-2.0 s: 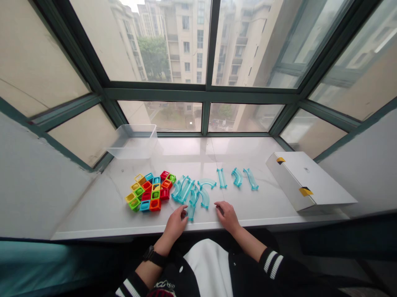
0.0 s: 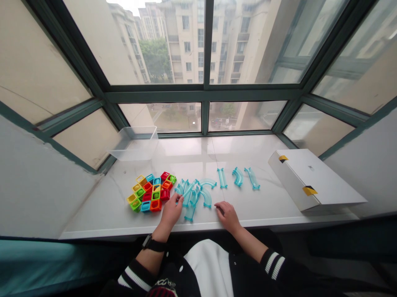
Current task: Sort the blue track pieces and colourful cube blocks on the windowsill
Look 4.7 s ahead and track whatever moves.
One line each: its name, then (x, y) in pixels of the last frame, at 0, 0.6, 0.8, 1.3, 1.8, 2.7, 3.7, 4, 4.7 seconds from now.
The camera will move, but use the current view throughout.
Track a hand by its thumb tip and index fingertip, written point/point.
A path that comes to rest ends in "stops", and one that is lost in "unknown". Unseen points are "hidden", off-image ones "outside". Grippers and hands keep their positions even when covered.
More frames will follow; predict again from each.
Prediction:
straight blue track piece: (187, 191) (188, 182) (193, 183) (211, 194) (208, 193) (220, 180) (222, 177) stops
left hand: (183, 197)/(182, 201) (182, 194)/(181, 198) (188, 198)/(186, 196) (207, 209)/(205, 205) (211, 210)/(209, 200) (223, 202)/(222, 189) (226, 196)/(222, 183) stops
right hand: (219, 209)/(215, 207) (220, 208)/(215, 207) (220, 208)/(216, 206) (210, 214)/(204, 204) (215, 206)/(212, 202) (227, 191)/(223, 187) (228, 185)/(224, 181) stops

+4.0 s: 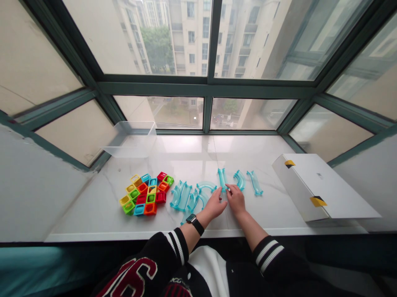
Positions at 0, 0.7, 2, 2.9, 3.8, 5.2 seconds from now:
curved blue track piece: (193, 200) (193, 200) (193, 200) (193, 200) (193, 201) (223, 192)
left hand: (226, 203)/(223, 187) (226, 203)/(223, 187) (227, 202)/(221, 187) (170, 203)/(169, 198) (184, 219)/(186, 213) (186, 221)/(188, 210)
right hand: (228, 190)/(225, 185) (228, 191)/(225, 185) (230, 192)/(229, 186) (231, 194)/(229, 186) (201, 215)/(196, 204) (228, 206)/(228, 202)

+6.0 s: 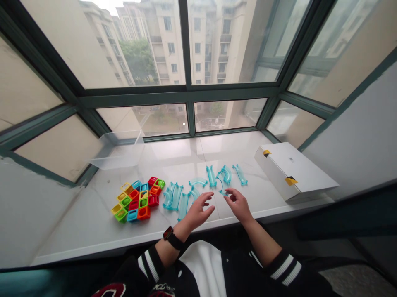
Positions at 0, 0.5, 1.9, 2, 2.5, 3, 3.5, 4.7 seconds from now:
curved blue track piece: (221, 183) (229, 178) (227, 173) stops
left hand: (214, 207)/(215, 194) (231, 199)/(228, 184) (231, 187)/(225, 176) (231, 187)/(225, 176) (231, 188)/(225, 177) (229, 188)/(223, 177) (182, 210)/(182, 203) (180, 220)/(180, 221)
right hand: (225, 196)/(225, 191) (234, 188)/(232, 183) (229, 179)/(228, 175) (229, 179)/(228, 176) (230, 180)/(228, 176) (231, 181)/(228, 175) (229, 200)/(226, 195) (214, 208)/(210, 206)

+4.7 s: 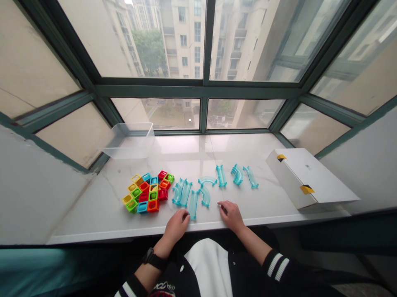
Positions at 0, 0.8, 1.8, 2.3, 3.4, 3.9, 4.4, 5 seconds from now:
straight blue track piece: (194, 204) (191, 203) (187, 200) (188, 200) (211, 187) (223, 174) stops
left hand: (188, 216)/(188, 218) (186, 212)/(185, 216) (181, 207)/(180, 215) (182, 207)/(182, 214) (210, 200)/(206, 202) (222, 192)/(222, 184) stops
right hand: (222, 208)/(218, 205) (222, 209)/(218, 204) (222, 209)/(218, 205) (222, 209)/(218, 206) (215, 203)/(212, 199) (230, 186)/(226, 182) (228, 182)/(224, 178) (227, 183)/(223, 179)

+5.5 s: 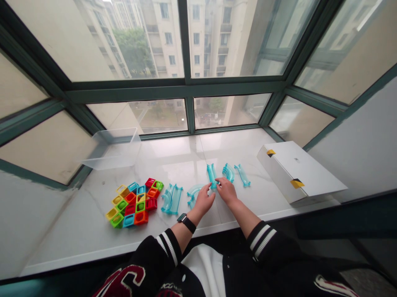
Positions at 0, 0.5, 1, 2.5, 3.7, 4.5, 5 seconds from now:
wavy blue track piece: (170, 197) (170, 197) (170, 197) (170, 198) (172, 196) (182, 197) (194, 197)
left hand: (213, 194)/(212, 183) (212, 194)/(211, 183) (214, 195)/(211, 182) (170, 209)/(165, 198) (168, 212)/(167, 199) (181, 213)/(178, 200) (193, 216)/(191, 203)
right hand: (219, 184)/(214, 181) (219, 186)/(216, 179) (220, 189)/(218, 179) (221, 206)/(216, 204) (220, 206)/(216, 204) (212, 208)/(208, 201) (198, 218)/(194, 206)

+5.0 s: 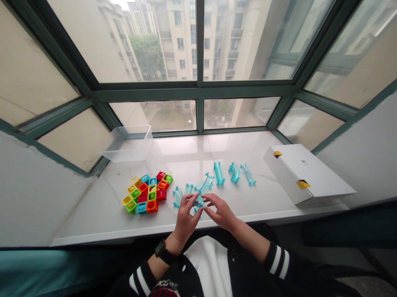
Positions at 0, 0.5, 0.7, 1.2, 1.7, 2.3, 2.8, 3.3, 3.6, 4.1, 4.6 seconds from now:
wavy blue track piece: (202, 188) (207, 186) (212, 182) (257, 170) (248, 170) stops
curved blue track piece: (203, 184) (203, 184) (203, 184) (203, 184) (203, 184) (203, 184) (203, 184) (203, 184) (203, 184) (203, 184) (199, 191)
left hand: (200, 206)/(199, 193) (206, 216)/(211, 202) (201, 214)/(206, 205) (183, 213)/(183, 203) (183, 213)/(183, 203) (184, 214)/(185, 204) (183, 214)/(186, 205) (184, 214)/(186, 204) (184, 214)/(186, 204) (184, 214)/(187, 205) (191, 218)/(195, 209)
right hand: (205, 208)/(201, 197) (210, 205)/(208, 194) (218, 201)/(216, 191) (258, 181)/(261, 176) (250, 177)/(252, 172) (250, 179)/(251, 174) (254, 183)/(255, 176) (228, 201)/(224, 200) (208, 211)/(203, 203) (208, 197)/(202, 189) (207, 198)/(202, 192)

